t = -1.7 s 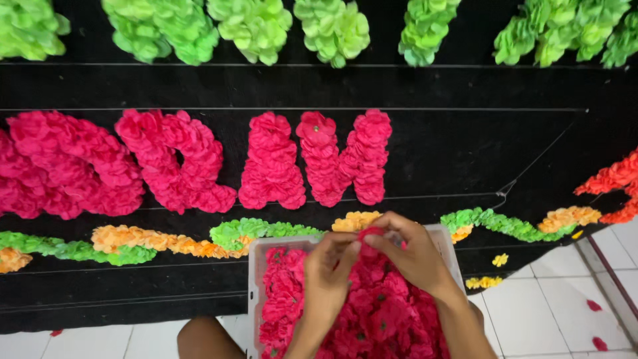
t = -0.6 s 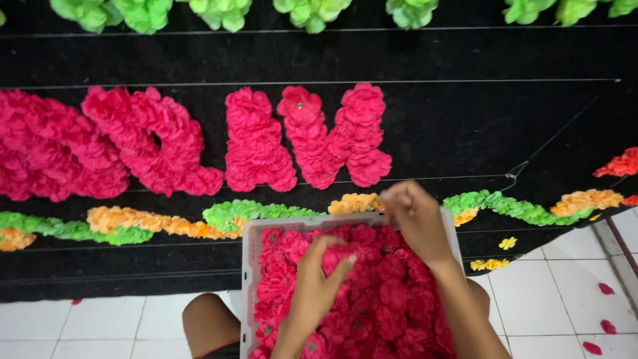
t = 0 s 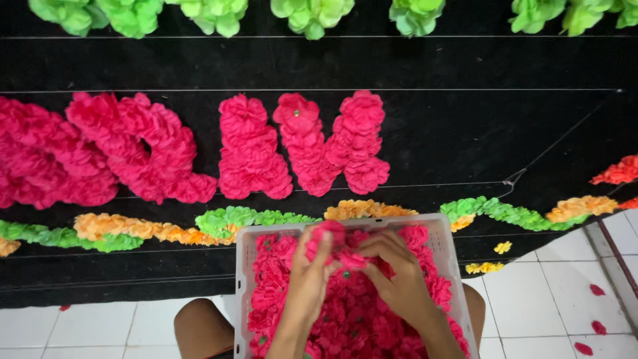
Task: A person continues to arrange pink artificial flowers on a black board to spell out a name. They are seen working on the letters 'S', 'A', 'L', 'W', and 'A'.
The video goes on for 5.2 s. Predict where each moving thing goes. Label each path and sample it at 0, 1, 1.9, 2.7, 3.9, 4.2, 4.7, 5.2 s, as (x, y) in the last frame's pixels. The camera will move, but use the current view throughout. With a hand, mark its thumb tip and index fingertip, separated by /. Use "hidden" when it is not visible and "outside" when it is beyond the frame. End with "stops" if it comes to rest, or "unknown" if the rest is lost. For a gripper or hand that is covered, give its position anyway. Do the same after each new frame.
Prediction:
pink artificial flower: (350, 259) (361, 223) (390, 153) (390, 153) hidden hidden hidden hidden
pink artificial flower: hidden hidden (341, 216) (356, 235) (396, 142) stops
pink artificial flower: hidden hidden hidden hidden (356, 223) (367, 215) (370, 221) (402, 220)
pink artificial flower: hidden hidden hidden hidden hidden (336, 231) (332, 232) (330, 197)
left hand: (328, 236)/(329, 226) (349, 246)/(354, 222) (345, 218)/(332, 213) (361, 241)/(358, 201) (353, 236)/(347, 209) (361, 233)/(354, 213) (359, 233)/(347, 223) (324, 198)/(313, 196)
right hand: (357, 261)/(356, 259) (365, 223)/(373, 234) (391, 172)/(398, 179) (364, 237)/(365, 227) (401, 186)/(401, 201) (369, 225)/(371, 212) (375, 212)/(375, 216) (404, 213)/(403, 216)

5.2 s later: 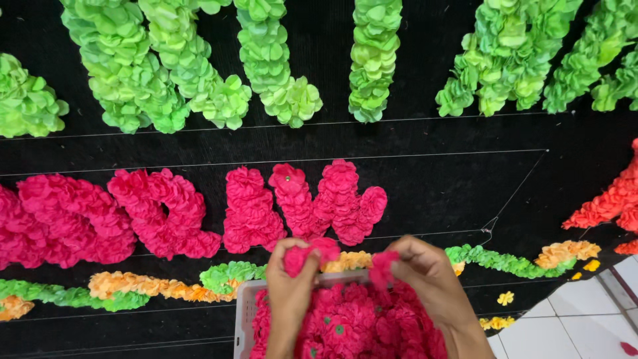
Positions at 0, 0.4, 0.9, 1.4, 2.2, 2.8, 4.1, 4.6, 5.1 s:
translucent plastic basket of pink flowers: (345, 341) (345, 341) (345, 341) (345, 341) (345, 341) (345, 341) (345, 341) (345, 341) outside
pink artificial flower: (384, 268) (372, 202) (380, 192) hidden hidden hidden hidden hidden hidden
pink artificial flower: (323, 250) (342, 256) (362, 246) (379, 194) (381, 185) hidden hidden hidden hidden
pink artificial flower: (297, 260) (314, 267) (330, 259) (336, 247) (399, 181) (392, 173) stops
pink artificial flower: hidden hidden hidden (315, 259) (312, 271) (342, 265) (388, 235) stops
pink artificial flower: hidden hidden hidden hidden hidden hidden (368, 290) (402, 241) (395, 224)
left hand: (317, 252)/(307, 250) (336, 259)/(326, 257) (354, 253)/(343, 244) (332, 250)/(326, 238) (297, 256)/(315, 240) (341, 271)/(329, 254) (365, 298)/(354, 283) (302, 342)/(311, 331) outside
right hand: (386, 262)/(386, 265) (380, 205)/(381, 205) (354, 251)/(353, 243) (384, 195)/(387, 193) (396, 181)/(397, 181) (366, 237)/(366, 244) (368, 303)/(371, 286) (403, 242)/(402, 241) (394, 225)/(409, 230)

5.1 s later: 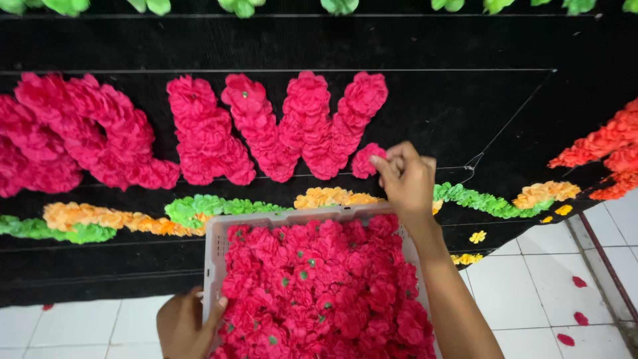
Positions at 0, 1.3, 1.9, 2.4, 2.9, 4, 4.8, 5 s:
translucent plastic basket of pink flowers: (317, 294) (384, 300) (393, 289) stops
pink artificial flower: hidden hidden hidden (404, 229) (383, 157) (370, 158) (370, 158) hidden
pink artificial flower: hidden hidden hidden (344, 266) (359, 210) (362, 204) (375, 146) (380, 149)
pink artificial flower: hidden hidden hidden hidden hidden hidden (366, 265) (358, 234)
left hand: (225, 300)/(204, 292) (289, 328)/(291, 311) (335, 291)/(319, 263) (348, 266)/(346, 258) (357, 216)/(348, 199) (351, 206)/(350, 198) (364, 261)/(370, 265) (350, 228)/(359, 233)
right hand: (372, 158)/(387, 163) (479, 249)/(472, 237) (400, 251)/(391, 236) (400, 232)/(399, 227) (379, 159)/(382, 153) (382, 217)/(385, 199) (376, 144)/(389, 148) (372, 214)/(364, 200)

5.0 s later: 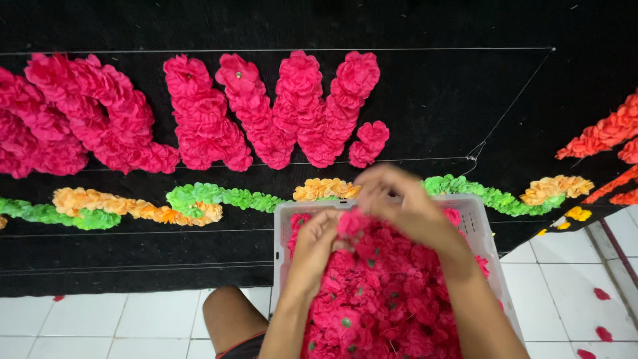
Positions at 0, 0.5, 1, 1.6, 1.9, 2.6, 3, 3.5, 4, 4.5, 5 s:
pink artificial flower: (351, 223) (389, 144) (378, 125) (375, 123) (375, 123) (375, 123) (375, 123) hidden hidden hidden hidden
pink artificial flower: hidden hidden hidden hidden (391, 223) (386, 186) (392, 126) (385, 112) hidden hidden hidden
pink artificial flower: hidden hidden hidden hidden (372, 230) (368, 191) (358, 177) (357, 175) (402, 113) (388, 107) (388, 107)
pink artificial flower: hidden hidden hidden hidden hidden (364, 217) (350, 205) (347, 204) (351, 180) (363, 167) (401, 124)
left hand: (343, 218)/(353, 222) (364, 181)/(366, 142) (373, 183)/(375, 146) (369, 269)/(370, 254) (374, 235)/(372, 216) (370, 191)/(368, 176) (347, 173)/(351, 174) (345, 170)/(347, 167) (356, 188)/(353, 165) (360, 181)/(353, 146) (377, 267)/(387, 247)
right hand: (363, 200)/(355, 186) (384, 147)/(385, 142) (379, 124)/(384, 118) (393, 217)/(394, 211) (388, 228)/(393, 220) (392, 194)/(393, 178) (387, 128)/(389, 123) (376, 146)/(380, 145) (395, 113)/(396, 111) (365, 172)/(362, 159) (397, 127)/(400, 120)

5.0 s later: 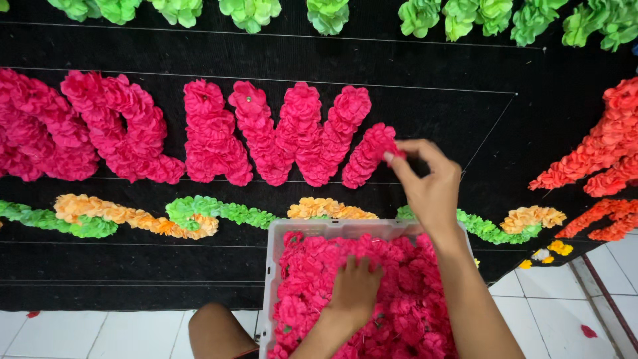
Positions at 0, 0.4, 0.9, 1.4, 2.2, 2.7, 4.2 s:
pink artificial flower: (392, 152) (388, 128) (388, 122) (388, 122) (388, 122) (388, 122) hidden
pink artificial flower: hidden hidden (367, 242) (363, 226) (405, 168) (402, 138) (398, 115)
pink artificial flower: hidden hidden (350, 236) (342, 226) (358, 201) (379, 177) (412, 171)
pink artificial flower: hidden hidden hidden (343, 251) (345, 239) hidden (360, 211)
left hand: (367, 290)/(377, 270) (358, 284)/(360, 271) (358, 245)/(354, 222) (348, 224)/(344, 211) (356, 196)/(356, 196) (382, 168)/(385, 139) (360, 199)/(357, 190)
right hand: (389, 154)/(391, 148) (386, 127)/(389, 128) (389, 197)/(390, 196) (363, 235)/(366, 225) (421, 159)/(419, 159) (398, 135)/(403, 130) (401, 176)/(409, 147)

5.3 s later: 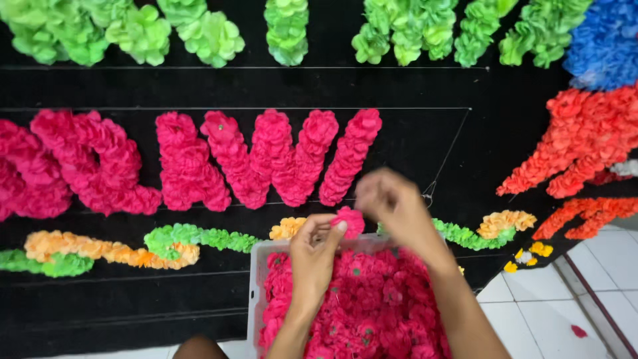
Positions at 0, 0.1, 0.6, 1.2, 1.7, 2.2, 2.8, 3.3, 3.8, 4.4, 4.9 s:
pink artificial flower: (348, 222) (359, 232) (381, 229) (346, 261) (334, 266) (341, 267) hidden hidden hidden (365, 202) (368, 193)
pink artificial flower: hidden hidden hidden hidden hidden (311, 273) hidden hidden hidden (330, 249) (341, 253)
left hand: (343, 224)/(340, 220) (346, 232)/(351, 226) (384, 334)/(360, 292) (350, 327)/(351, 314) outside/(351, 317) (314, 292)/(314, 287) (354, 273)/(347, 261) unknown
right hand: (359, 197)/(358, 198) (359, 228)/(362, 228) (378, 231)/(380, 220) (336, 262)/(330, 253) (327, 271)/(326, 263) (331, 271)/(334, 272) (373, 280)/(377, 262) unknown

